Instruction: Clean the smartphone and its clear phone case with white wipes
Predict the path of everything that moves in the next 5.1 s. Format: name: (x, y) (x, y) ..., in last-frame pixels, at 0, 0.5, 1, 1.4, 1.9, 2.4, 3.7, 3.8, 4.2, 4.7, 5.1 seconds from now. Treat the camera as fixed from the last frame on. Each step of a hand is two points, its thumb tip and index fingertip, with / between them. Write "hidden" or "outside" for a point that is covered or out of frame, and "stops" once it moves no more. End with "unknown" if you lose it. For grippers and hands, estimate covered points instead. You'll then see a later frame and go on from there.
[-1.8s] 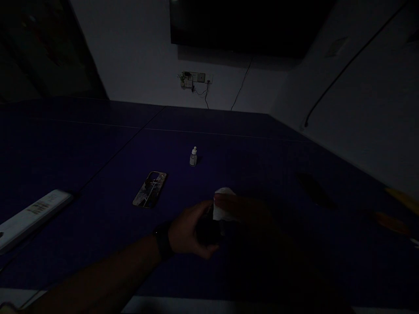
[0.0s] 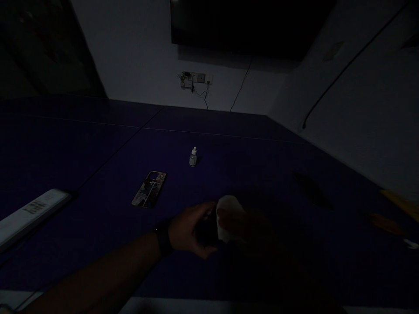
blue smartphone: (209, 229) (209, 229) (208, 229) (207, 230) (207, 223) (213, 228) (208, 230) (210, 231) (208, 216) (208, 213) (210, 240)
white wipe: (228, 217) (229, 229) (226, 233) (228, 228) (226, 219) (220, 197) (212, 196) (214, 200) (214, 235) (213, 231) (215, 225)
left hand: (215, 256)/(221, 210) (216, 258)/(222, 210) (215, 258)/(221, 209) (215, 260)/(222, 211) (217, 250)/(219, 203) (208, 197)/(213, 192) (206, 193)/(211, 198) (207, 194)/(210, 198) (210, 196)/(211, 198) (211, 198)/(212, 199) (213, 200)/(212, 199)
right hand: (233, 234)/(218, 218) (233, 242)/(218, 230) (234, 245)/(219, 232) (238, 248)/(219, 229) (232, 235)/(218, 217) (222, 212)/(210, 200) (215, 213)/(205, 198) (216, 216)/(205, 204) (222, 244)/(206, 238) (219, 248)/(203, 240) (222, 243)/(205, 235)

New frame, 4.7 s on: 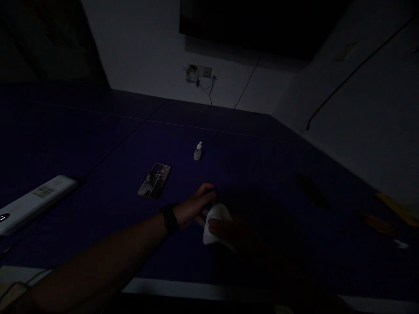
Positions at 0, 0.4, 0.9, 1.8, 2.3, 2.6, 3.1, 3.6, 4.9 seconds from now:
blue smartphone: (213, 206) (214, 231) (211, 219) (212, 218) (211, 231) (211, 214) (211, 202) (230, 206) (220, 208)
white wipe: (217, 223) (220, 218) (213, 250) (217, 224) (216, 208) (213, 241) (214, 227) (238, 187) (231, 187)
left hand: (217, 191)/(216, 193) (219, 194)/(216, 193) (217, 192)/(216, 194) (218, 193)/(217, 195) (215, 191)/(217, 196) (216, 191)/(215, 195) (209, 185)/(219, 209) (213, 195)/(224, 219) (218, 234)/(217, 201)
right hand: (222, 238)/(208, 231) (225, 234)/(209, 226) (215, 270)/(207, 257) (223, 240)/(207, 233) (217, 226)/(205, 219) (219, 266)/(204, 261) (215, 246)/(202, 240) (221, 221)/(233, 183) (219, 223)/(226, 187)

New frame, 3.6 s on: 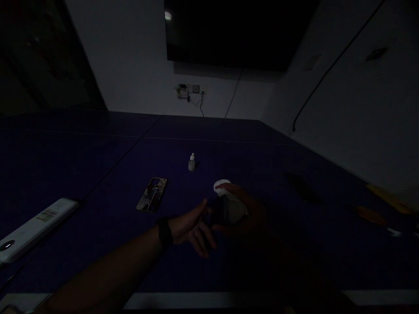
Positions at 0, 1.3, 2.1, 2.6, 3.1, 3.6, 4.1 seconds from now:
blue smartphone: (221, 211) (213, 214) (211, 219) (210, 215) (209, 215) (212, 211) (211, 225)
white wipe: (225, 192) (220, 193) (221, 199) (217, 197) (216, 196) (219, 188) (217, 194)
left hand: (206, 202)/(220, 225) (215, 240)/(212, 208) (215, 242)/(212, 209) (215, 242)/(212, 208) (215, 241)/(212, 209) (218, 241)/(214, 211) (216, 278)/(209, 192)
right hand: (213, 225)/(219, 189) (212, 228)/(214, 193) (210, 228)/(213, 200) (207, 228)/(211, 191) (206, 227)/(210, 191) (212, 204)/(213, 188) (209, 193)/(208, 195)

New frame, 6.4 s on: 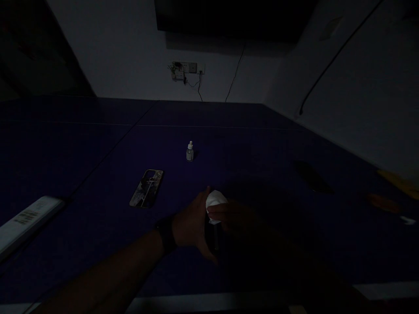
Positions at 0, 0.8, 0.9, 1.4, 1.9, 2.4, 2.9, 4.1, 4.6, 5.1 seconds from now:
blue smartphone: (212, 230) (211, 227) (210, 230) (211, 229) (210, 228) (210, 212) (213, 226) (212, 222) (208, 223) (208, 223)
white wipe: (216, 206) (216, 201) (215, 205) (216, 204) (216, 194) (216, 239) (217, 205) (228, 201) (228, 215) (227, 210)
left hand: (217, 275)/(217, 191) (213, 274)/(211, 186) (212, 273)/(211, 186) (212, 272)/(212, 187) (213, 275)/(219, 190) (211, 273)/(213, 186) (214, 265)/(212, 186) (222, 248)/(225, 210) stops
right hand: (222, 220)/(207, 214) (222, 221)/(204, 212) (222, 224)/(204, 216) (223, 224)/(205, 214) (221, 210)/(204, 202) (225, 255)/(205, 249) (216, 241)/(209, 212) (217, 236)/(217, 205) (222, 235)/(213, 220) (220, 237)/(214, 215)

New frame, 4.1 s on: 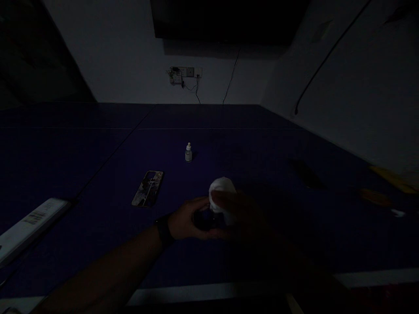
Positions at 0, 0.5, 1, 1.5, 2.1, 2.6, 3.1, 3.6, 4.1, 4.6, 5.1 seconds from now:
blue smartphone: (209, 218) (205, 219) (206, 219) (208, 219) (217, 216) (213, 210) (211, 212) (211, 215) stops
white wipe: (223, 197) (223, 210) (222, 206) (221, 199) (224, 185) (225, 189) (221, 186) (226, 180) (217, 200) (206, 199) (204, 198)
left hand: (219, 241)/(221, 206) (219, 243)/(223, 206) (218, 243)/(222, 207) (218, 247)/(223, 204) (208, 242)/(218, 199) (207, 248)/(205, 182) (205, 246)/(209, 183) (207, 249)/(212, 188) (210, 252)/(209, 192) (207, 250)/(205, 185) (207, 249)/(204, 183)
right hand: (214, 230)/(212, 201) (218, 229)/(209, 214) (217, 231)/(210, 210) (216, 226)/(209, 204) (222, 189)/(219, 193) (220, 185)/(224, 194) (214, 189)/(216, 192) (222, 184)/(219, 181) (225, 209)/(212, 208) (217, 205)/(202, 203) (213, 204)/(201, 202)

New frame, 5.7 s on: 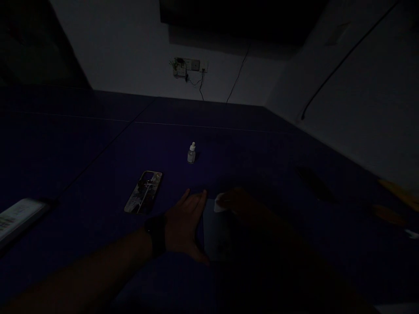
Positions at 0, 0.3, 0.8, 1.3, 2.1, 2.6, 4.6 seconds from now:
white wipe: (220, 203) (209, 205) (211, 206) (207, 222) (209, 234) (214, 232) (222, 211)
right hand: (226, 209)/(212, 208) (216, 212)/(204, 206) (215, 213)/(205, 210) (214, 228)/(204, 227) (216, 242)/(207, 240) (224, 234)/(211, 235) (226, 210)/(218, 208)

